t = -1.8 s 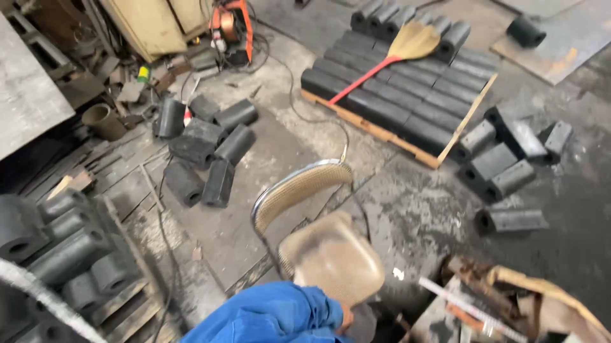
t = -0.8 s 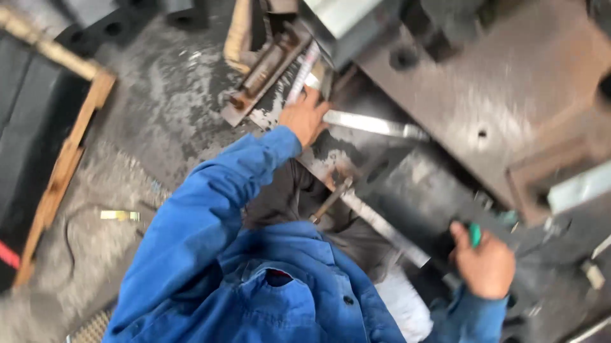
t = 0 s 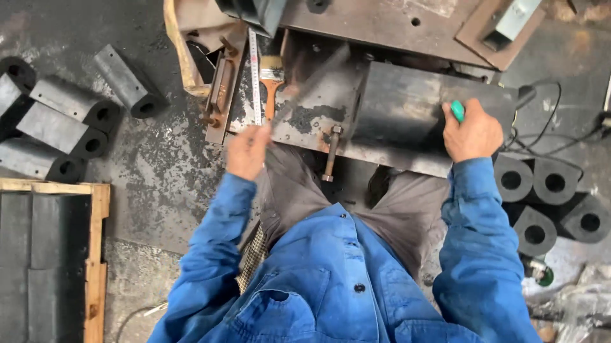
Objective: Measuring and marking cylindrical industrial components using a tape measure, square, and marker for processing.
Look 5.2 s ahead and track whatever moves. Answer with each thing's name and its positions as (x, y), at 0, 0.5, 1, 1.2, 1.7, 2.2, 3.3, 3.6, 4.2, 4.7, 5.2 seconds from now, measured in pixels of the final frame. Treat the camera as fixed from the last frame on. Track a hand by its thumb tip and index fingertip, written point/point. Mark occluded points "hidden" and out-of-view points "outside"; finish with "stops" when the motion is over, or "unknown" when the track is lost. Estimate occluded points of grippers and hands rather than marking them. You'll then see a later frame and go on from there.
green marker pen: (457, 111) (452, 109) (448, 108) (449, 115) (488, 143) (519, 163) (473, 172) (484, 187) (517, 171) (529, 104) (533, 106)
white measuring tape strip: (255, 76) (255, 76) (248, 71) (232, 88) (413, 89) (398, 87) (351, 49) (367, 61) (391, 74) (396, 79) (393, 81)
steel try square: (305, 88) (321, 88) (318, 118) stops
left hand: (267, 129)/(271, 134) (298, 93)/(297, 95) (256, 102)/(247, 102) (239, 118)/(237, 118) (327, 126)/(325, 124) (376, 75)/(372, 70) (353, 58)/(350, 56) (362, 61)/(357, 59) (373, 62)/(369, 59) (366, 63)/(364, 59) (371, 64)/(368, 62)
right hand: (445, 107)/(464, 114) (440, 103)/(459, 118) (440, 105)/(456, 116) (443, 106)/(458, 119) (483, 125)/(482, 133) (509, 148)/(509, 143) (471, 163)/(480, 151) (480, 174)/(485, 165) (511, 153)/(511, 147) (516, 93)/(518, 89) (518, 91)/(521, 87)

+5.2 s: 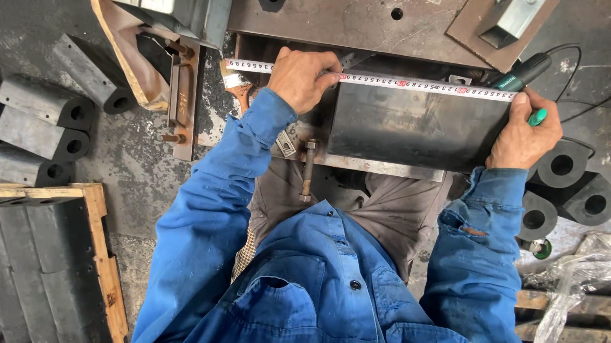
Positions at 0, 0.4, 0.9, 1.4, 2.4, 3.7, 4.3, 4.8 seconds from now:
green marker pen: (537, 117) (537, 117) (607, 141) (570, 127) (558, 125) (528, 125) (536, 128) (552, 133)
white measuring tape strip: (374, 81) (373, 81) (380, 83) (386, 85) (387, 83) (382, 82) (383, 89) (416, 86)
left hand: (339, 78)/(336, 74) (339, 77)/(337, 74) (348, 83)/(343, 78) (347, 81)/(347, 74) (340, 77)/(338, 73) (340, 79)/(338, 72) (325, 83)/(322, 72) (327, 80)/(332, 75)
right hand: (521, 97)/(524, 92) (521, 100)/(528, 92) outside (563, 120)/(575, 108) (542, 114)/(548, 113) (524, 108)/(543, 101) (525, 111)/(539, 112) (537, 120)/(567, 117)

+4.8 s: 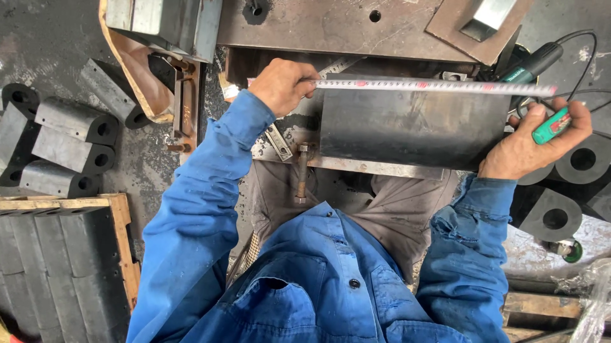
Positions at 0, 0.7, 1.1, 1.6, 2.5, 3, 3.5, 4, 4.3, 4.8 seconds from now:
green marker pen: (552, 125) (552, 125) (554, 129) (552, 131) (564, 123) (555, 113) (557, 114) (563, 118) (559, 116) (566, 122)
white measuring tape strip: (401, 86) (444, 55) (450, 78) (448, 84) (447, 92) (448, 90) (447, 89) (455, 85) (448, 85) (452, 89)
left hand: (313, 86)/(318, 80) (308, 85)/(317, 77) (316, 83)/(318, 79) (321, 83)/(322, 78) (322, 87)/(323, 82) (323, 85)/(323, 81) (321, 85)/(323, 80) (320, 83)/(322, 78) (321, 84)/(323, 78) (328, 83)/(326, 79)
right hand: (536, 112)/(567, 108) (536, 112)/(567, 107) (538, 117)/(572, 113) (544, 118)/(572, 113) (549, 112)/(551, 108) (537, 104)/(540, 101) (536, 103)/(539, 99) (540, 110)/(542, 110) (541, 111)/(538, 116) (540, 111)/(544, 109)

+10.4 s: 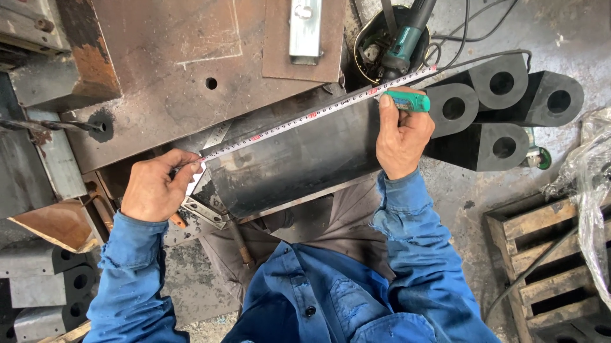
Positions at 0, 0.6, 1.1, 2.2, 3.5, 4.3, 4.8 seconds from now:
black rubber block with bore: (294, 151) (294, 151) (294, 151) (311, 151) (332, 177) (364, 167) (364, 167)
green marker pen: (405, 100) (405, 101) (445, 130) (416, 138) (434, 152) (453, 172) (463, 169)
white measuring tape strip: (317, 113) (317, 113) (244, 111) (185, 238) (150, 228) stops
steel try square: (196, 181) (196, 181) (196, 181) (196, 181) (164, 234) (424, 162) (437, 159)
left hand: (196, 166)/(196, 157) (196, 166)/(196, 158) (170, 215)/(172, 209) (226, 302)/(227, 299) (133, 272)/(110, 273) (377, 119)/(379, 87) (386, 112)/(376, 78)
right hand: (387, 98)/(390, 94) (388, 98)/(391, 95) (425, 122)/(429, 111) (404, 130)/(404, 125) (422, 144)/(417, 140) (427, 178)/(443, 156) (435, 170)/(448, 156)

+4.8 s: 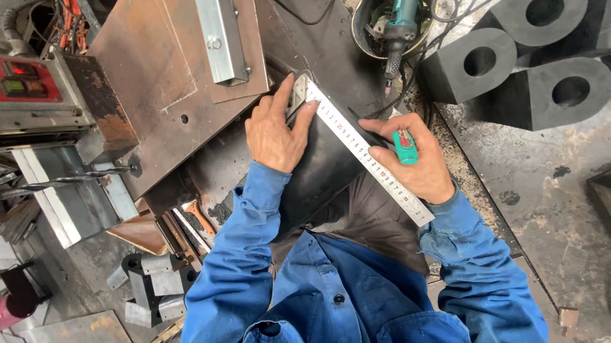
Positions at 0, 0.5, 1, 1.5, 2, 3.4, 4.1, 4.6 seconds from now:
green marker pen: (405, 146) (406, 142) (406, 141) (408, 121) (354, 73) (338, 82) (329, 80) (337, 87)
left hand: (312, 106)/(291, 76) (318, 105)/(291, 76) (332, 117)/(288, 77) stops
right hand: (374, 152)/(384, 134) (375, 147)/(383, 133) (379, 146)/(385, 132) (392, 120)/(383, 104) (335, 85)/(337, 70) (326, 93)/(325, 83) (318, 87)/(317, 77) (325, 93)/(322, 83)

